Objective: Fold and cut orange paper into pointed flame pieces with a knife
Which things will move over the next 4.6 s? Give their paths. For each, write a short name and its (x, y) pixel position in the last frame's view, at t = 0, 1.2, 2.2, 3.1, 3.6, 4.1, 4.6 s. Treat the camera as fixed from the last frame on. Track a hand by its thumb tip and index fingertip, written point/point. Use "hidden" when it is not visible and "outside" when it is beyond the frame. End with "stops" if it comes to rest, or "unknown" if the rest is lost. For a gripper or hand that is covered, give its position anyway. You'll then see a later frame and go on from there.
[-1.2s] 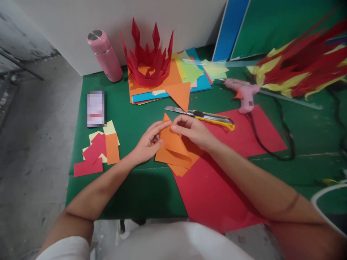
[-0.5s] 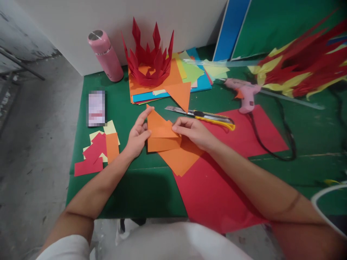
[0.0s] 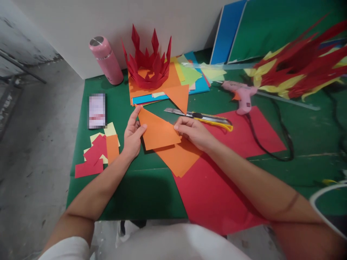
orange paper sheet folded into a triangle: (157, 131) (163, 140) (163, 137) (163, 133) (162, 130) (162, 129) (162, 127)
left hand: (147, 122)/(141, 107) (155, 127)/(155, 119) (154, 130)/(159, 134) (157, 135)/(158, 133) (157, 129)/(157, 135) (156, 133)/(153, 137) (158, 133)/(162, 131)
right hand: (172, 127)/(179, 131) (172, 136)/(176, 135) (172, 145)/(164, 148) (173, 140)/(170, 143) (166, 132)/(172, 133) (163, 129)/(175, 131) (162, 128)/(173, 130)

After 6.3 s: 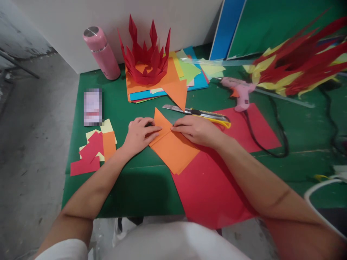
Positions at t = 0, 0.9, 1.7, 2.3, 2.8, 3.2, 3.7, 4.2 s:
left hand: (157, 131)/(161, 129) (158, 131)/(161, 129) (158, 131)/(161, 129) (155, 128)/(160, 127) (149, 128)/(159, 124) (150, 129)/(159, 125) (151, 131)/(158, 127) (154, 132)/(159, 132)
right hand: (181, 127)/(171, 130) (172, 135)/(164, 137) (163, 141)/(156, 142) (168, 136)/(155, 137) (163, 141)/(154, 137) (162, 141)/(154, 136) (164, 142)/(154, 136) (166, 140)/(158, 136)

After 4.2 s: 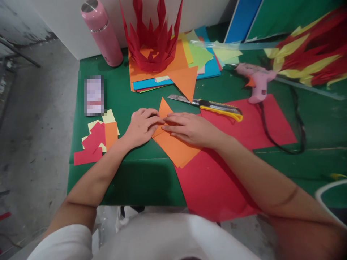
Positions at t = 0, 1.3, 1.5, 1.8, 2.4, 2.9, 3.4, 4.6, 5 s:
left hand: (157, 124)/(163, 124) (160, 126)/(162, 124) (160, 126)/(163, 124) (160, 126)/(163, 124) (161, 125)/(162, 125) (159, 125)/(162, 125) (160, 125)/(162, 125) (160, 125)/(162, 125) (163, 129)/(162, 125)
right hand: (171, 132)/(162, 129) (173, 131)/(167, 133) (172, 131)/(166, 133) (171, 132)/(166, 134) (165, 135)/(162, 136) (161, 138)/(160, 138) (159, 139)/(157, 138) (172, 131)/(167, 133) (192, 117)/(189, 120)

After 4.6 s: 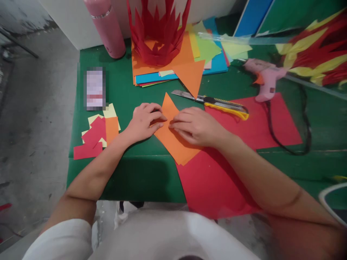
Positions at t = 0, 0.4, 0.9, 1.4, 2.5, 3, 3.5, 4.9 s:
yellow utility knife: (212, 103) (212, 103) (209, 99) (210, 107) (213, 110) (206, 113) (202, 116) (192, 122)
left hand: (162, 122)/(164, 121) (165, 125)/(164, 121) (168, 129)/(167, 117) (166, 128)/(167, 120) (160, 118)/(167, 116) stops
right hand: (174, 127)/(169, 130) (195, 113)/(192, 117) (207, 105)/(198, 98) (199, 112)/(187, 111) (200, 113)/(188, 116) (194, 117)/(182, 120) (190, 119)/(180, 122) (185, 125)/(175, 129)

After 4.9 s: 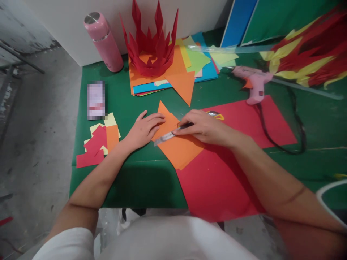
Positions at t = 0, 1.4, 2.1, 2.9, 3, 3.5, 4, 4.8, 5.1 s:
orange paper sheet folded into a triangle: (166, 121) (178, 88) (185, 87) (183, 85) (182, 84) (191, 83) stops
yellow utility knife: (189, 127) (192, 126) (190, 123) (196, 113) (197, 113) (202, 113) stops
small orange paper strip: hidden (146, 108) (118, 125) (103, 129) (102, 130) (107, 134) stops
orange rectangular paper sheet: (179, 146) (179, 146) (179, 146) (179, 146) (179, 146) (174, 139) (176, 139) (172, 131) (166, 125)
left hand: (157, 125)/(165, 123) (142, 114)/(146, 114) (117, 132)/(110, 144) (106, 133)/(107, 139) (105, 133)/(106, 138) (144, 132)/(137, 131) (161, 136)/(155, 125) (158, 122)/(156, 120) (156, 111)/(145, 109)
right hand: (182, 130)/(172, 134) (196, 88)/(191, 87) (193, 127)/(188, 124) (187, 96)/(182, 97) (188, 94)/(183, 93) (166, 133)/(157, 115) (171, 116)/(170, 119) (175, 105)/(161, 101) (175, 108)/(171, 105)

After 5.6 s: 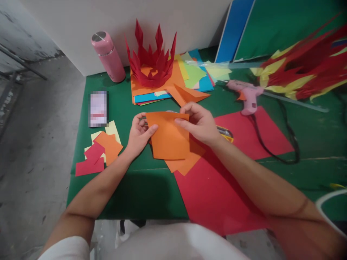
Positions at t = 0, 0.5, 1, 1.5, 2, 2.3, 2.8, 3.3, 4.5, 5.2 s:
orange rectangular paper sheet: (169, 135) (166, 138) (165, 137) (169, 136) (169, 135) (169, 136) (171, 137) (171, 137) (172, 140) (172, 146)
left hand: (157, 125)/(148, 116) (156, 121)/(157, 124) (161, 127)/(158, 121) (163, 130)/(158, 121) (163, 129)/(158, 123) (163, 129)/(158, 124) (166, 133)/(156, 125) (167, 133)/(157, 131) (165, 134)/(168, 129) (166, 137)/(171, 130)
right hand: (173, 121)/(182, 117) (167, 128)/(164, 123) (170, 121)/(164, 119) (164, 128)/(166, 129) (164, 128)/(171, 129) (162, 130)/(171, 130) (164, 127)/(165, 126) (164, 128)/(167, 126) (168, 121)/(174, 124) (169, 118)/(174, 122)

